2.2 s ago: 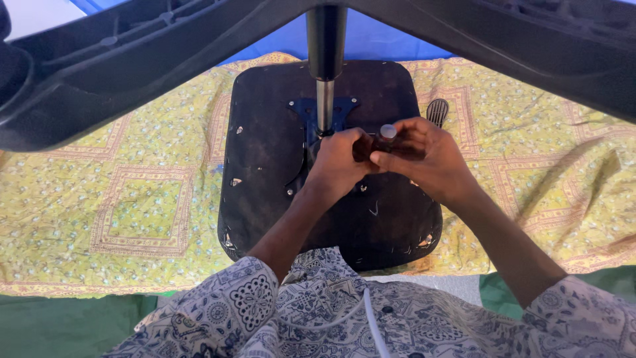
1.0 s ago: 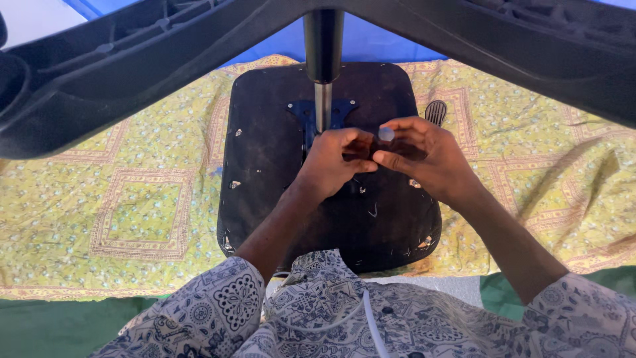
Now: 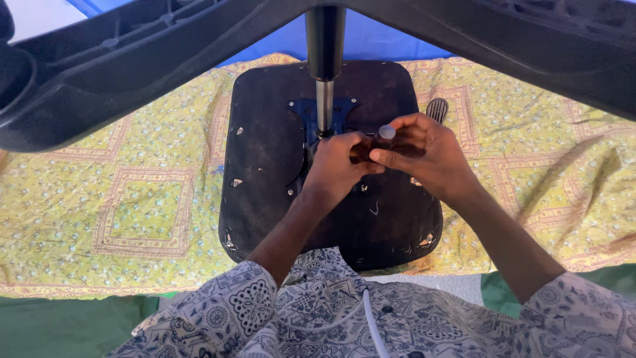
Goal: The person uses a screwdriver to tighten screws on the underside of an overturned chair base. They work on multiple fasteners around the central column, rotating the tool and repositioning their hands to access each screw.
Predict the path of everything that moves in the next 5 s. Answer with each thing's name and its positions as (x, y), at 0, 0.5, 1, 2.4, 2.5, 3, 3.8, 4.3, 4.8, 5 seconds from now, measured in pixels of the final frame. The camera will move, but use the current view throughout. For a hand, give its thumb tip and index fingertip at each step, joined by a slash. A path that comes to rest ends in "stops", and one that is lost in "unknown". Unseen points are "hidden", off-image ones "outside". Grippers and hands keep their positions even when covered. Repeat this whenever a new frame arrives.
left hand: (381, 168)/(373, 150) (370, 161)/(374, 148) (385, 169)/(383, 140) (381, 168)/(367, 151) (380, 170)/(370, 148) (384, 166)/(367, 151) (381, 162)/(366, 152) (377, 168)/(371, 150) (385, 168)/(365, 155) (380, 170)/(370, 146)
right hand: (380, 157)/(388, 134) (384, 153)/(384, 130) (383, 155)/(381, 138) (377, 154)/(384, 138) (379, 156)/(380, 137) (377, 156)/(384, 138) (377, 155)/(376, 136) (377, 154)/(382, 134) (375, 155)/(374, 135) (374, 153)/(380, 133)

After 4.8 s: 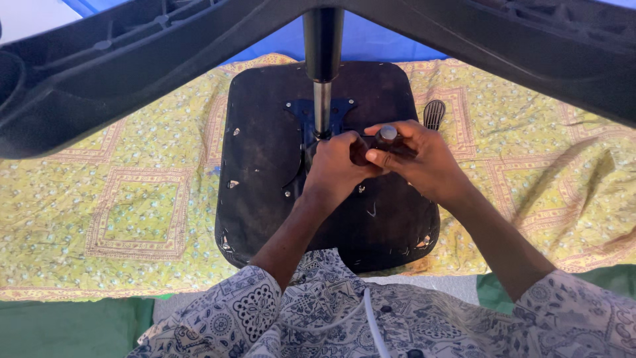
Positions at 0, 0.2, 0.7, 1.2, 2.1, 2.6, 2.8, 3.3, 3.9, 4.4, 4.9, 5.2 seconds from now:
left hand: (384, 170)/(363, 157) (378, 172)/(368, 148) (386, 170)/(368, 150) (368, 170)/(373, 151) (379, 165)/(377, 145) (376, 169)/(381, 150) (376, 169)/(377, 151) (381, 175)/(371, 154) (391, 174)/(367, 157) (373, 172)/(373, 152) (380, 171)/(376, 149) (377, 168)/(372, 149)
right hand: (374, 157)/(373, 137) (373, 155)/(379, 135) (375, 159)/(381, 136) (382, 157)/(375, 134) (382, 157)/(381, 130) (384, 156)/(382, 138) (387, 157)/(382, 135) (383, 158)/(385, 139) (381, 160)/(389, 142) (388, 163)/(381, 136) (386, 158)/(382, 142) (388, 156)/(384, 134)

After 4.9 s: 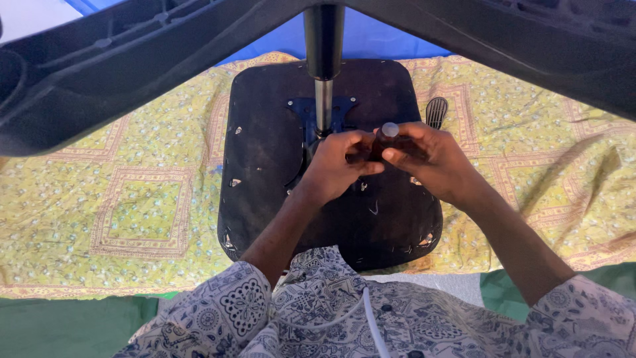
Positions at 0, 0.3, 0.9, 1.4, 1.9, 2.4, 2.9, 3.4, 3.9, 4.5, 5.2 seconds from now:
screwdriver with dark red handle: (383, 142) (382, 141) (386, 141) (381, 140) (386, 140) (388, 143) (386, 141) (391, 143) (399, 144) (403, 160) (391, 194)
left hand: (381, 169)/(377, 147) (378, 166)/(373, 146) (381, 164)/(382, 144) (379, 163)/(373, 141) (381, 163)/(383, 142) (386, 171)/(366, 155) (378, 166)/(377, 149) (375, 200)/(366, 177) (370, 184)/(360, 180) (349, 208)/(335, 206) (353, 217)/(354, 212)
right hand: (387, 156)/(383, 140) (389, 154)/(385, 131) (389, 147)/(385, 130) (383, 158)/(389, 136) (392, 145)/(387, 126) (381, 157)/(387, 132) (390, 154)/(388, 129) (396, 152)/(383, 122) (404, 151)/(394, 119) (418, 148)/(418, 140) (419, 180)/(410, 186)

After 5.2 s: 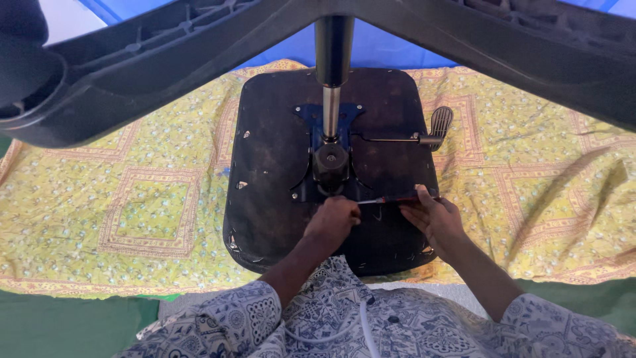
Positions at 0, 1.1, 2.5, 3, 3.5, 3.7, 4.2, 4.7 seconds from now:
screwdriver with dark red handle: (396, 200) (405, 181) (310, 167) (307, 167) (301, 162) (295, 156) (289, 151) (283, 155)
left hand: (357, 222)/(358, 217) (388, 193)/(382, 184) (288, 201)/(282, 190) (287, 203)/(281, 188) (286, 202)/(282, 186) (286, 188)/(289, 169) (292, 174)/(296, 163) (289, 179)/(291, 160)
right hand: (423, 187)/(414, 193) (442, 174)/(431, 179) (310, 170)/(314, 153) (305, 173)/(308, 157) (297, 170)/(309, 150) (291, 165)/(298, 145) (281, 162)/(285, 141) (275, 170)/(284, 151)

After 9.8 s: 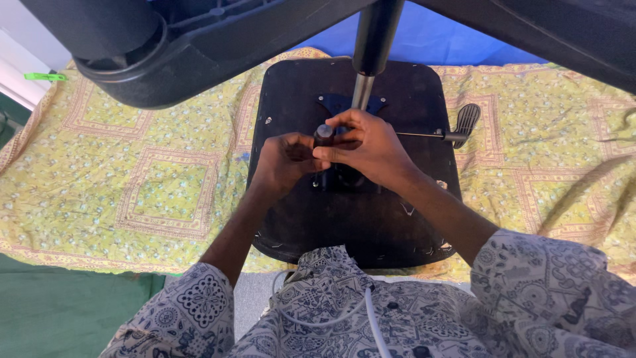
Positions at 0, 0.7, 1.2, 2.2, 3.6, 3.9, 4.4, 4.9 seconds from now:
right hand: (321, 156)/(329, 128) (321, 155)/(322, 129) (325, 151)/(319, 132) (324, 152)/(322, 129) (320, 154)/(315, 138) (318, 159)/(314, 132) (315, 156)/(312, 134) (318, 153)/(321, 133)

